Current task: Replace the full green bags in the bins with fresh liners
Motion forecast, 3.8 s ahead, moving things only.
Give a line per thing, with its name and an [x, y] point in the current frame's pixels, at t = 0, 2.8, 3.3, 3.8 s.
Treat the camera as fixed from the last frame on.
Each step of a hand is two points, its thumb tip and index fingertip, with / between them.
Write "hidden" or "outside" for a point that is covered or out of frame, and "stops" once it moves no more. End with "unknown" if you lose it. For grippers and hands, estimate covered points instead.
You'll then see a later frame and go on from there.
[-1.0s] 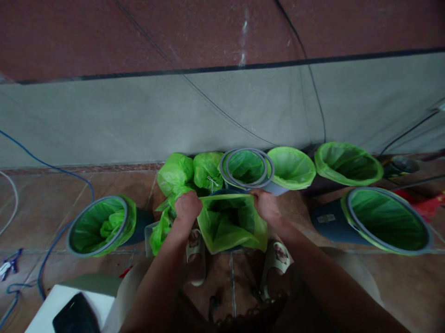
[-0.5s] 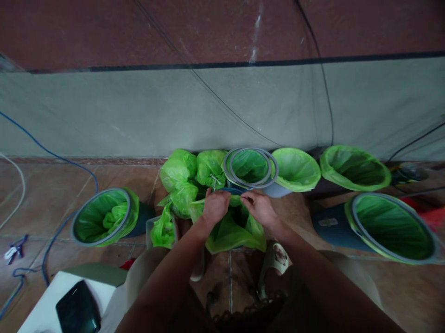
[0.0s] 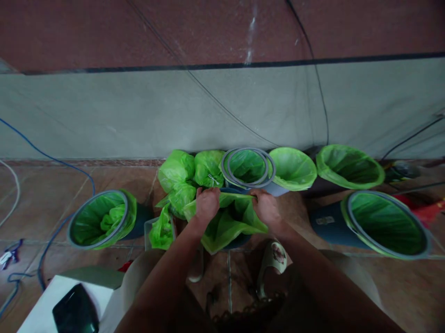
green plastic bin liner: [227, 220] [227, 214] [219, 210] [225, 208]
left hand: [217, 194]/[218, 196] [230, 192]/[232, 194] [243, 205]/[242, 195] [245, 233]/[242, 238]

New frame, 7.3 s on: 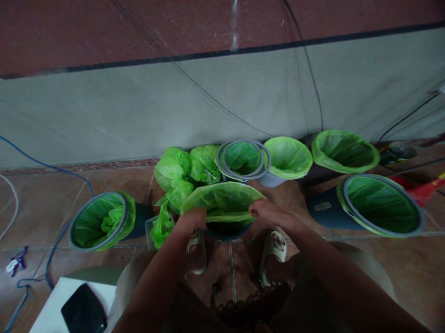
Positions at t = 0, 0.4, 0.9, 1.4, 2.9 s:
left hand: [204, 228]/[205, 223] [222, 216]/[223, 214] [231, 213]/[227, 217] [229, 212]/[226, 218] [211, 188]/[213, 185]
right hand: [256, 214]/[251, 219] [254, 210]/[254, 213] [245, 208]/[241, 206] [247, 206]/[245, 209] unknown

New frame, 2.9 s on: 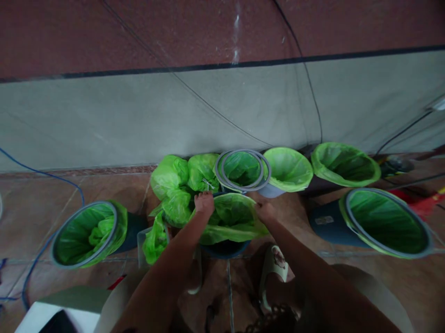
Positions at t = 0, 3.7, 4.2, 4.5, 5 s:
green plastic bin liner: [231, 218] [223, 225] stops
left hand: [209, 200]/[211, 197] [205, 256]/[202, 250] [206, 252]/[205, 247] [222, 243]/[219, 233] [230, 242]/[231, 243]

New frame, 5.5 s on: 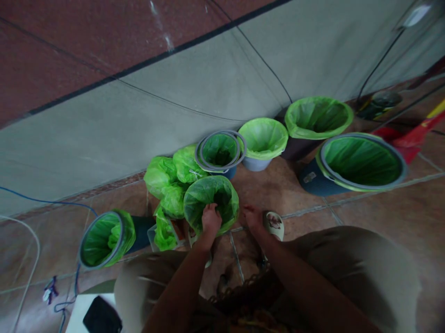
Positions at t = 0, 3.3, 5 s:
green plastic bin liner: [211, 203] [223, 204] [225, 209]
small dark blue bin: [213, 214] [224, 213] [226, 215]
left hand: [217, 213]/[218, 208] [240, 214]/[237, 208] [223, 188]/[223, 188]
right hand: [241, 209]/[240, 209] [259, 199]/[261, 198] [244, 180]/[243, 181]

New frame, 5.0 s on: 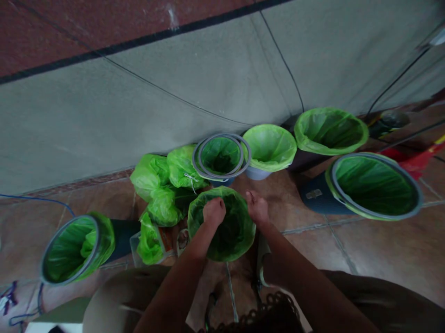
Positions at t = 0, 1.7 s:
left hand: [222, 200]/[220, 198] [207, 202]/[204, 198]

